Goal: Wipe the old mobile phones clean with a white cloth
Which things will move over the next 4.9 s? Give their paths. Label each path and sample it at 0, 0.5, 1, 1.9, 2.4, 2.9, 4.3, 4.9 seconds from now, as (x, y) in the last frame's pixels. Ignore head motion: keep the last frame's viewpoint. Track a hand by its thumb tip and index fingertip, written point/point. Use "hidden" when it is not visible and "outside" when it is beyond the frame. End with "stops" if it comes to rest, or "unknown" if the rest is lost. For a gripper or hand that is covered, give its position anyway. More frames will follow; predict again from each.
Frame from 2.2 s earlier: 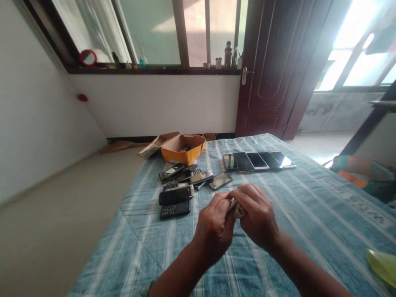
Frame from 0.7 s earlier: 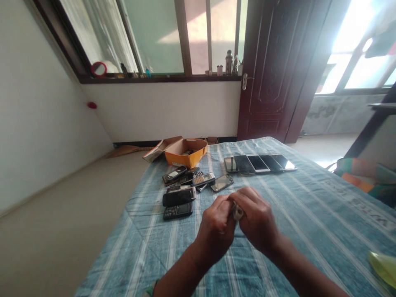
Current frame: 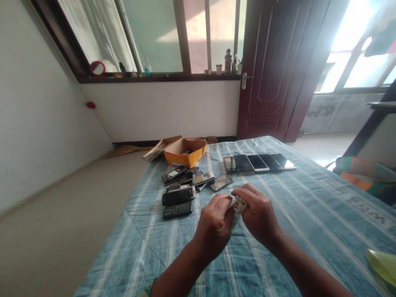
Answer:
silver-edged smartphone: (231, 205) (230, 206) (231, 208) (232, 205) (230, 208) (232, 213) (231, 215) (232, 218)
small white cloth: (239, 205) (236, 211) (236, 213) (238, 204) (239, 208) (242, 202) (240, 203) (238, 209)
left hand: (233, 207)/(239, 204) (232, 207)/(239, 206) (234, 208)/(240, 206) (233, 207)/(239, 204) (236, 209)/(239, 205) (231, 220)/(236, 223) (232, 220)/(235, 224) (233, 220)/(235, 226)
right hand: (242, 200)/(231, 202) (238, 202)/(229, 207) (238, 201)/(231, 211) (242, 197)/(234, 203) (243, 198)/(237, 207) (247, 196)/(238, 200) (242, 197)/(234, 204) (240, 199)/(235, 210)

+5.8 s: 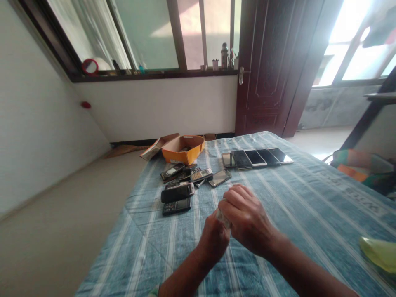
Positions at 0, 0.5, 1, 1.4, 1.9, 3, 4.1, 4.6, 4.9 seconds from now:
silver-edged smartphone: hidden hidden hidden (227, 210) (227, 207) (235, 204) (229, 206) (225, 212) (216, 218)
small white cloth: (223, 219) (220, 220) (224, 217) (232, 205) (235, 200) (241, 194) (230, 199) hidden hidden
left hand: (229, 218)/(232, 225) (227, 218)/(231, 225) (228, 217)/(232, 224) (227, 213)/(229, 221) (222, 212)/(225, 219) (225, 210)/(226, 211) (223, 208)/(221, 212) (222, 211)/(220, 216) (211, 225)/(208, 233)
right hand: (225, 203)/(228, 217) (224, 205)/(226, 219) (227, 202)/(229, 215) (234, 194)/(233, 204) (236, 191)/(233, 200) (242, 193)/(236, 197) (232, 194)/(232, 202) (226, 200)/(228, 209) (225, 201)/(227, 209)

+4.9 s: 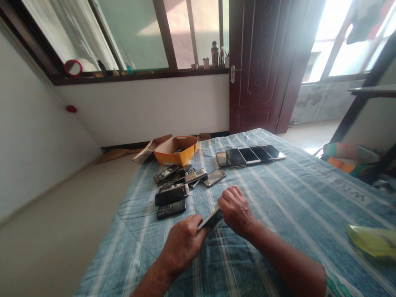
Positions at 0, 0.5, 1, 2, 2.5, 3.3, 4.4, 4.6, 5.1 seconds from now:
right hand: (220, 201)/(222, 209) (218, 203)/(220, 211) (207, 216)/(211, 223) (216, 206)/(218, 213) (225, 197)/(225, 203) (209, 218)/(212, 224) (222, 201)/(223, 206) (220, 203)/(220, 208) (214, 206)/(216, 213)

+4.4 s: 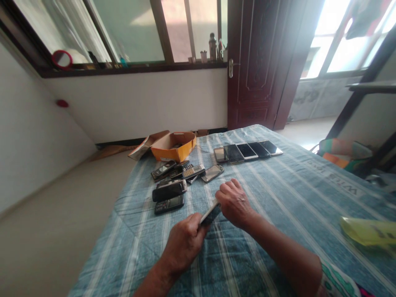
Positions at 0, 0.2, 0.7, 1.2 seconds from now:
right hand: (219, 196)/(220, 201) (217, 198)/(218, 203) (212, 201)/(214, 208) (207, 205)/(209, 212)

